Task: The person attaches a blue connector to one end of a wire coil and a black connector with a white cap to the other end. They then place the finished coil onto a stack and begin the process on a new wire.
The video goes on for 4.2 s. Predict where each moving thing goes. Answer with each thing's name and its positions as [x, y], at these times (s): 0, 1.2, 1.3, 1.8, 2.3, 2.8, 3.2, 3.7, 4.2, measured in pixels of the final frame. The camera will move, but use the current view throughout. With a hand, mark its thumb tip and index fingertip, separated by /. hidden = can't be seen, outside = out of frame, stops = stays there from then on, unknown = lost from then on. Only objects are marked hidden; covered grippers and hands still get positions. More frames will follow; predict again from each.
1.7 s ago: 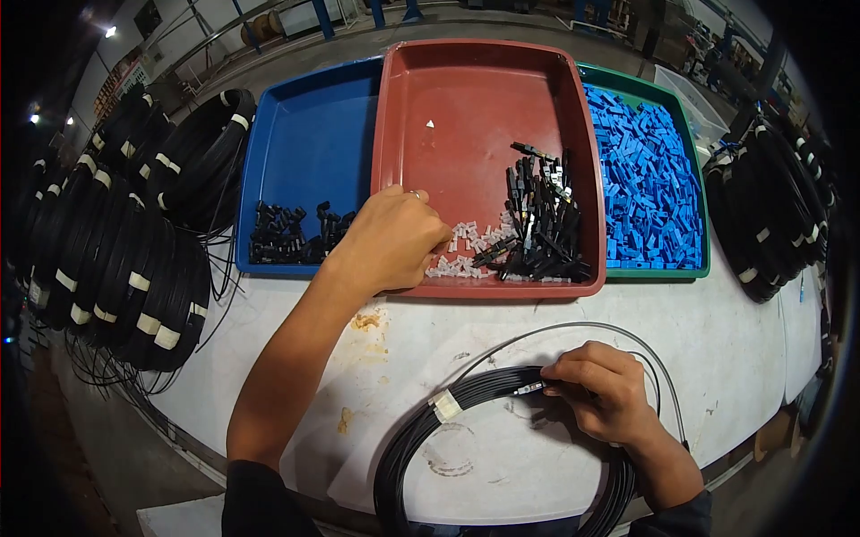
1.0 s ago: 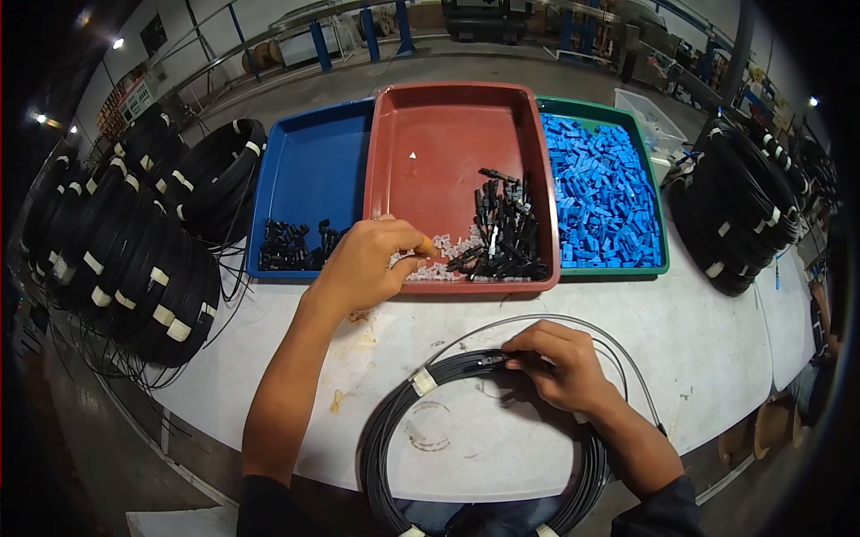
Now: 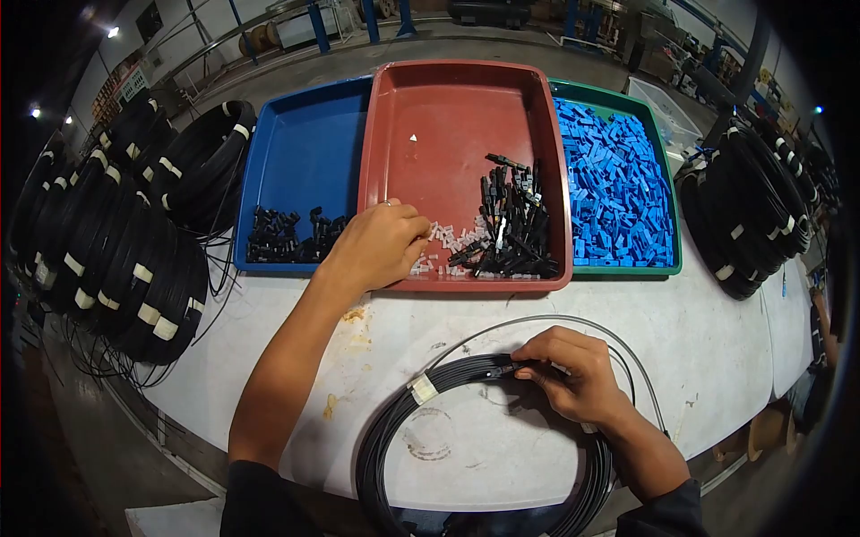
black wire coil: [484, 454] [484, 478] stops
left hand: [421, 247]/[421, 236] [479, 356]/[479, 348] [480, 357]/[480, 349] [484, 362]/[479, 355] [472, 363]/[475, 362] [479, 365]/[497, 350] [485, 398]/[500, 365] [481, 391]/[494, 368] [486, 390]/[496, 366]

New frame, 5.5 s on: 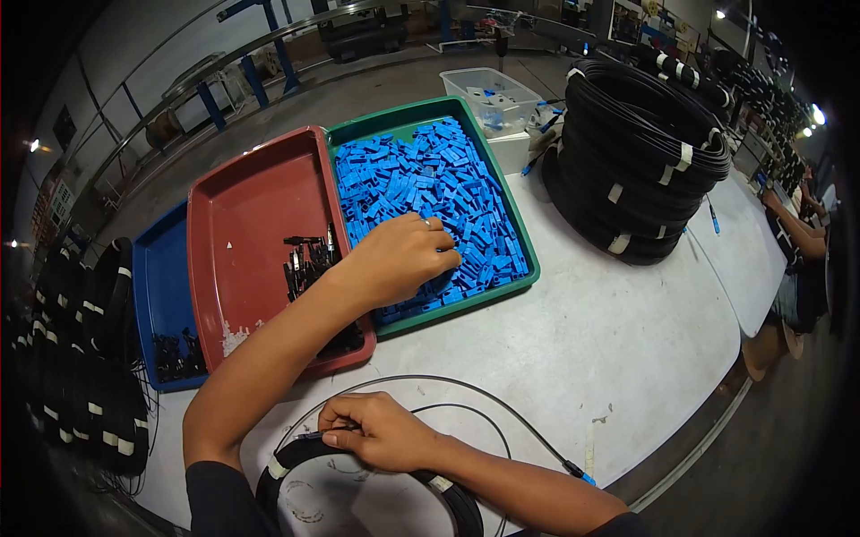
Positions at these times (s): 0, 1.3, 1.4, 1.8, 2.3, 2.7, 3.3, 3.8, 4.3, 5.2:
black wire coil: [370, 503] [343, 534] [337, 536] outside outside outside outside outside stops
black connector: [312, 435] [314, 439] [310, 444] [314, 447] [310, 449] [312, 453] [311, 455] [311, 449] [318, 432] [324, 426]
blue connector housing: hidden [285, 434] [287, 440] [292, 447] [287, 446] [288, 450] [287, 453] [289, 445] [277, 432] [281, 434]
left hand: [428, 266]/[450, 260] [297, 444]/[288, 432] [297, 449]/[289, 437] [302, 453]/[294, 441] [299, 454]/[291, 441] [301, 457]/[292, 445] [301, 460]/[290, 447] [299, 453]/[290, 439] [293, 443]/[280, 427] [290, 445]/[277, 429]
right hand: [327, 439]/[333, 434] [337, 444]/[319, 442] [338, 448]/[320, 445] [346, 458]/[314, 446] [334, 459]/[311, 455] [341, 461]/[308, 452] [340, 463]/[306, 452] [337, 460]/[308, 450] [343, 443]/[318, 434] [340, 428]/[327, 423]

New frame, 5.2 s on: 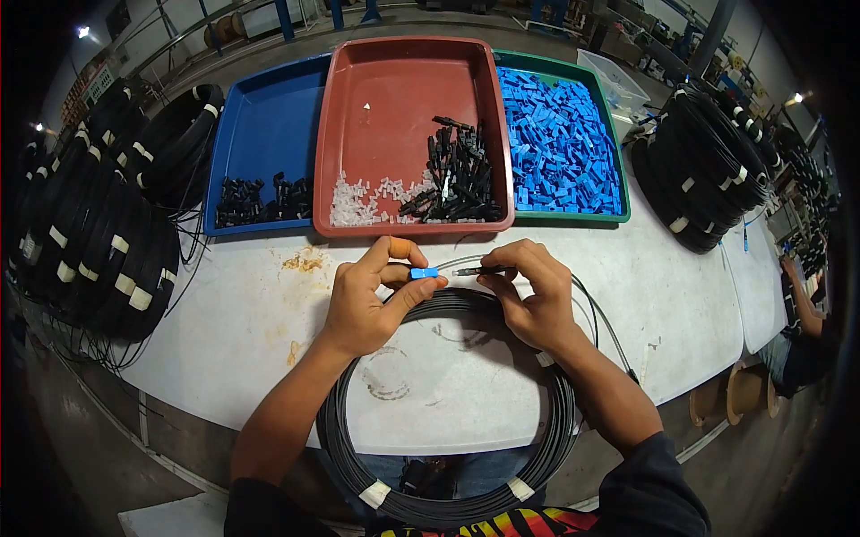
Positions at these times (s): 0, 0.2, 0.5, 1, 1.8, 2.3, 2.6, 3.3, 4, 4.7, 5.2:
black connector: [474, 271] [467, 280] [463, 287] [459, 292] [462, 294] [460, 300] [459, 303] [461, 302] [461, 298] [458, 307] [464, 309]
blue connector housing: [425, 273] [429, 279] [434, 287] [435, 290] [431, 298] [433, 307] [433, 307] [435, 310] hidden hidden hidden
left hand: [433, 284]/[420, 267] [438, 292]/[426, 273] [442, 297]/[433, 279] [442, 304]/[437, 285] [434, 308]/[432, 264] [441, 316]/[445, 282] [439, 320]/[448, 289] [444, 320]/[453, 265] [440, 311]/[446, 293] [445, 316]/[440, 308] [449, 321]/[441, 316]
right hand: [485, 278]/[487, 264] [482, 285]/[484, 273] [476, 293]/[478, 280] [470, 301]/[473, 285] [478, 301]/[477, 293] [489, 306]/[478, 296] [489, 314]/[478, 303] [488, 310]/[480, 303] [479, 307]/[474, 293] [474, 315]/[470, 302] [486, 312]/[480, 303]

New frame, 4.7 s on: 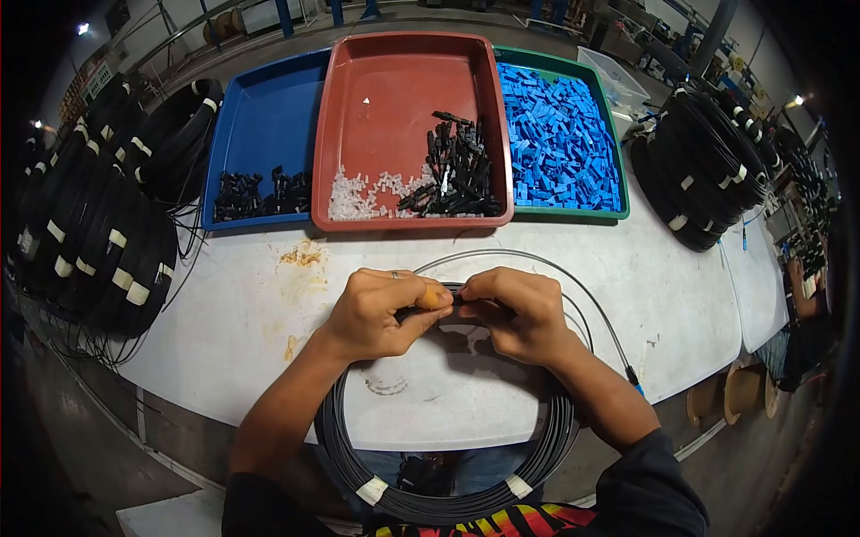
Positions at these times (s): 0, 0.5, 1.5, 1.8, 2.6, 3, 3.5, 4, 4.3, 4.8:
left hand: [443, 311]/[439, 302] [448, 315]/[440, 310] [448, 315]/[444, 308] [448, 316]/[443, 310] [450, 318]/[453, 312] [454, 322]/[456, 316] [455, 320]/[455, 314] [452, 316]/[452, 314] stops
right hand: [473, 310]/[469, 296] [485, 306]/[479, 297] [481, 303]/[475, 293] [471, 307]/[471, 294] [479, 319]/[472, 297] [485, 322]/[479, 304] [480, 321]/[482, 309] [479, 326]/[476, 305] [480, 312]/[484, 308] [486, 313]/[484, 310]

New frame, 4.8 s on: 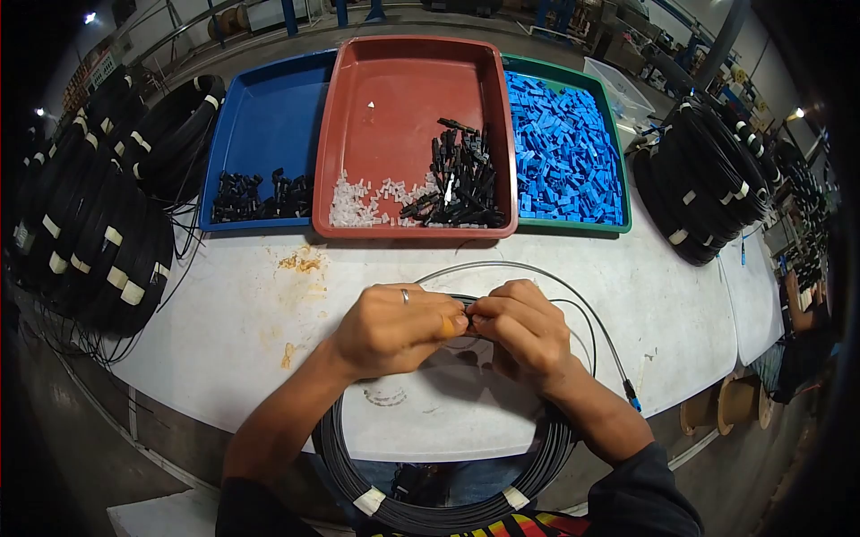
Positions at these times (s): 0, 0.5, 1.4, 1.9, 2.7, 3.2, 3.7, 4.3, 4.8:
left hand: [454, 329]/[449, 327] [456, 330]/[451, 326] [453, 327]/[446, 326] [454, 329]/[448, 324] [447, 334]/[449, 300] [453, 331]/[446, 277] [458, 342]/[452, 313] [453, 342]/[446, 337] [457, 344]/[445, 340]
right hand: [489, 327]/[488, 325] [487, 329]/[489, 327] [492, 323]/[484, 321] [488, 333]/[483, 322] [491, 323]/[485, 317] [481, 336]/[478, 323] [476, 338]/[481, 329] [484, 339]/[479, 325] [487, 344]/[475, 326]

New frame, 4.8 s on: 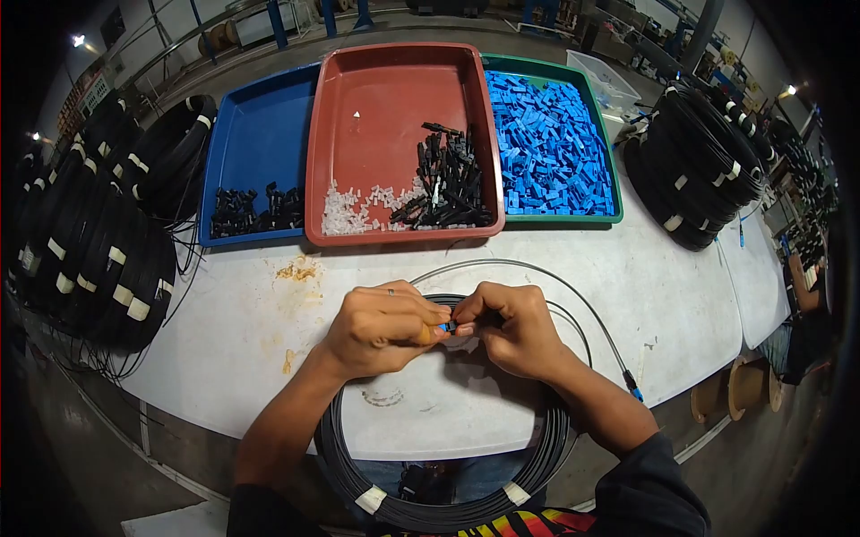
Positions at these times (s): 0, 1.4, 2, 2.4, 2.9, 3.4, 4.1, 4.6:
left hand: [447, 342]/[434, 338] [440, 330]/[423, 328] [440, 326]/[444, 281] [445, 331]/[443, 295] [437, 325]/[432, 286] [444, 332]/[433, 290] [446, 331]/[430, 283] [450, 332]/[447, 321]
right hand: [478, 341]/[465, 323] [468, 315]/[471, 317] [479, 324]/[470, 314] [484, 326]/[475, 321] [472, 322]/[467, 312] [482, 335]/[475, 324] [476, 332]/[470, 321] [478, 340]/[471, 323]

